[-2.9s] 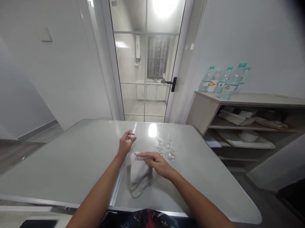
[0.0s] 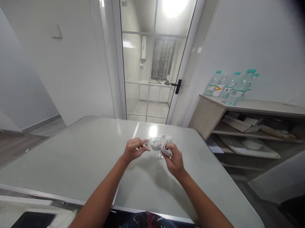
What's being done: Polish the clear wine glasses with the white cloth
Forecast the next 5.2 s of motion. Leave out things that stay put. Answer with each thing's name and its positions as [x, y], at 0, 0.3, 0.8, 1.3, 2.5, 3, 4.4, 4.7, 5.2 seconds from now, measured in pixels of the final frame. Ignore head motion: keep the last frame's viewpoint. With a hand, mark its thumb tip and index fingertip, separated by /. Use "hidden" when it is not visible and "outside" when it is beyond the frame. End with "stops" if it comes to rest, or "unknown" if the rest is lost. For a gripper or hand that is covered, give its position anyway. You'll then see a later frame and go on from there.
white cloth: [161, 144] [160, 149] [162, 149] [159, 147] [158, 145] [160, 143] [154, 157] [153, 156] [159, 153]
clear wine glass: [151, 145] [153, 148] [155, 148] [151, 147] [151, 145] [153, 146] [145, 133] [145, 133] [148, 134]
left hand: [148, 148]/[148, 142] [150, 153]/[151, 146] [151, 152]/[151, 150] [149, 152]/[149, 147] [145, 144]/[145, 148] [151, 149]/[145, 153] [143, 136]/[145, 138] [142, 136]/[145, 137] [145, 140]/[145, 138]
right hand: [164, 151]/[166, 151] [162, 153]/[164, 150] [162, 153]/[162, 147] [161, 149]/[160, 142] [165, 147]/[161, 140] [156, 156]/[149, 145] [155, 160]/[151, 149] [154, 159]/[151, 149] [170, 146]/[174, 146]

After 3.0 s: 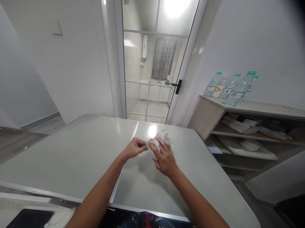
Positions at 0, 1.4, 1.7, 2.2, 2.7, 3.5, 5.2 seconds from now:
white cloth: [159, 142] [153, 156] [152, 156] [158, 153] [164, 144] [155, 145] [149, 159]
clear wine glass: [152, 145] [145, 133] [144, 132] [148, 134] [154, 144] [152, 137] [148, 146]
left hand: [150, 148]/[144, 152] [142, 135]/[144, 138] [142, 135]/[145, 136] [144, 139]/[145, 138] [150, 147]/[152, 149] [153, 143]/[154, 149] [151, 142]/[151, 139]
right hand: [155, 155]/[148, 144] [154, 159]/[151, 149] [153, 158]/[151, 148] [170, 145]/[174, 146] [172, 146]/[167, 145] [155, 148]/[152, 150] [151, 159]/[148, 152]

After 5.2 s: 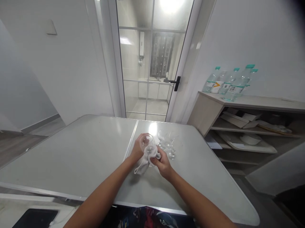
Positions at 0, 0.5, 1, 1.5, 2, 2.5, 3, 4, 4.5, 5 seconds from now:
white cloth: [148, 157] [144, 164] [150, 155] [147, 154] [152, 150] [148, 156] [142, 162] [139, 180] stops
clear wine glass: [148, 144] [139, 156] [152, 143] [147, 139] [137, 136] [143, 148] [146, 152] [145, 137] [147, 138] [148, 138]
left hand: [150, 140]/[150, 137] [164, 149]/[164, 144] unknown
right hand: [150, 157]/[147, 150] [144, 168]/[143, 162] [154, 154]/[150, 150] [150, 151]/[149, 149] [154, 151]/[154, 149] [147, 152]/[147, 152] [145, 162]/[145, 155] [138, 183]/[136, 181] stops

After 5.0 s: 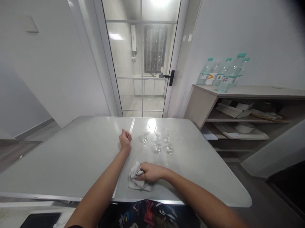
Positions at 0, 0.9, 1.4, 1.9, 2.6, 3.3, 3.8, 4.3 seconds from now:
clear wine glass: [145, 134] [145, 134] [145, 134] [145, 134] [145, 135] [118, 129] [111, 130] [111, 128]
left hand: [125, 129]/[127, 136] [120, 130]/[120, 138] [131, 130]/[129, 138] [140, 134]/[137, 136] [144, 135]/[145, 130] [121, 126]/[117, 123] [113, 128]/[107, 127] [112, 127]/[102, 128]

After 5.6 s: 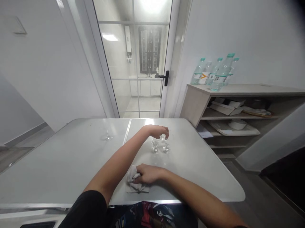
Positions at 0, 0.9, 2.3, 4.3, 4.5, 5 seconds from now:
white cloth: [135, 179] [135, 180] [135, 180] [135, 179] [135, 169] [158, 135]
bunch of clear wine glasses: [160, 142] [147, 142] [97, 145] stops
clear wine glass: hidden hidden hidden hidden [92, 147] [129, 131]
left hand: [157, 137]/[166, 141] [143, 137]/[147, 139] [96, 143]/[97, 140] unknown
right hand: [135, 184]/[132, 181] [134, 184]/[131, 182] [135, 184]/[132, 182] [134, 183]/[132, 181] [136, 169]/[134, 164] [164, 130]/[163, 131]

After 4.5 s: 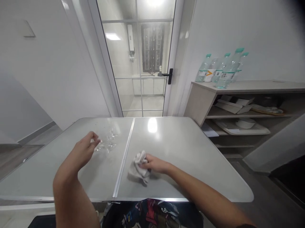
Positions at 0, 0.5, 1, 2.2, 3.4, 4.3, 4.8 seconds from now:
white cloth: [140, 167] [162, 133] [156, 137] [157, 133] [159, 136] stops
clear wine glass: [98, 145] [133, 129] [143, 140] [148, 136] [151, 137] stops
left hand: [100, 140]/[95, 142] [129, 122]/[131, 122] [150, 136]/[142, 128] [149, 141]/[148, 131] [142, 134]/[142, 137] unknown
right hand: [141, 166]/[139, 162] [168, 129]/[167, 129] [161, 137]/[159, 132] [158, 137]/[159, 132] [155, 140]/[156, 131] stops

